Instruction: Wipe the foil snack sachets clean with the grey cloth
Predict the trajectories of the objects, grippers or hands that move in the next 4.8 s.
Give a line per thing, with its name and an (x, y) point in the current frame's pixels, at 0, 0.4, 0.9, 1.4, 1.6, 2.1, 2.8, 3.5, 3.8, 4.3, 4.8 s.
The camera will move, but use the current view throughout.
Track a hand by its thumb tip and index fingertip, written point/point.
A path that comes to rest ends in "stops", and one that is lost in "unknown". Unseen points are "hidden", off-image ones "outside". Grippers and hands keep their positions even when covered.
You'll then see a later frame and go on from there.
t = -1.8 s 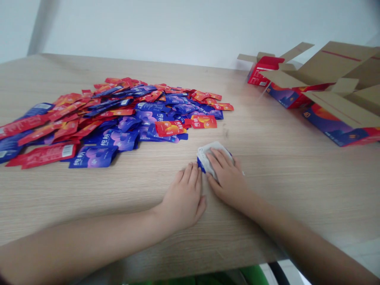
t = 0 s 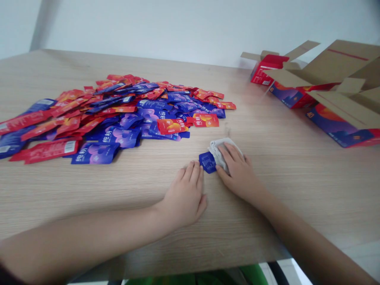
grey cloth: (225, 153) (210, 158) (210, 158) (210, 158) (210, 158) (211, 159) (210, 158) (212, 160) stops
right hand: (218, 165)/(218, 148) (207, 177)/(202, 158) (208, 176)/(204, 157) (209, 179)/(203, 159) (208, 178)/(204, 159) (209, 179)/(204, 159) (210, 180)/(204, 160) (210, 180)/(205, 160) (207, 180)/(205, 158) (211, 179)/(205, 159) (211, 179)/(205, 159)

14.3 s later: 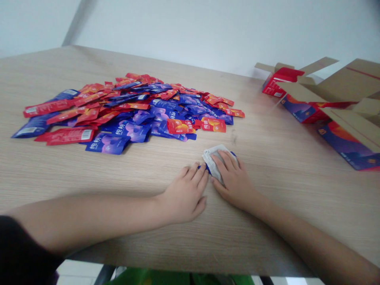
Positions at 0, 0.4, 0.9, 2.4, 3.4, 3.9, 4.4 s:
grey cloth: (218, 161) (216, 160) (216, 161) (216, 162) (222, 159) (224, 160) (226, 164)
right hand: (213, 176)/(211, 157) (211, 177)/(208, 158) (210, 177)/(208, 157) (211, 177)/(209, 158) (216, 174)/(215, 155) (217, 173)/(218, 155) (218, 179)/(220, 160)

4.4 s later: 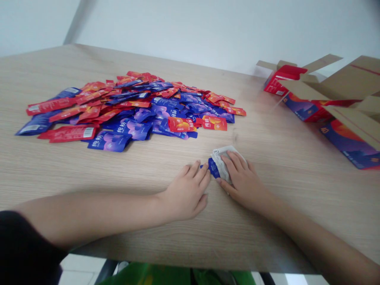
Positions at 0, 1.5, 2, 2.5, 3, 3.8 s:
grey cloth: (227, 162) (227, 162) (222, 161) (217, 161) (218, 162) (227, 161)
right hand: (219, 177)/(221, 158) (220, 177)/(221, 158) (215, 177)/(216, 157) (212, 177)/(211, 158) (213, 177)/(212, 157) (220, 175)/(221, 156)

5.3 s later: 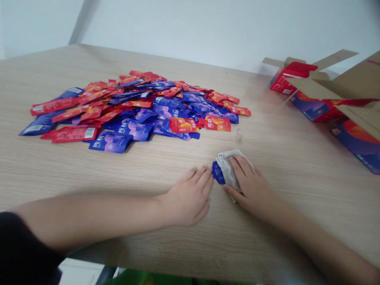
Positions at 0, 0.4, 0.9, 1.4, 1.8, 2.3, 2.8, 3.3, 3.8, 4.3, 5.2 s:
grey cloth: (234, 169) (230, 168) (222, 165) (220, 165) (220, 165) (233, 165) (241, 167) (243, 172) (239, 171) (224, 167) (233, 165)
right hand: (224, 184)/(228, 158) (223, 182)/(225, 160) (218, 183)/(217, 161) (216, 183)/(214, 162) (216, 184)/(214, 162) (224, 181)/(228, 159) (229, 183)/(234, 158) (233, 190)/(236, 162) (229, 186)/(232, 161) (219, 184)/(217, 161) (224, 179)/(227, 157)

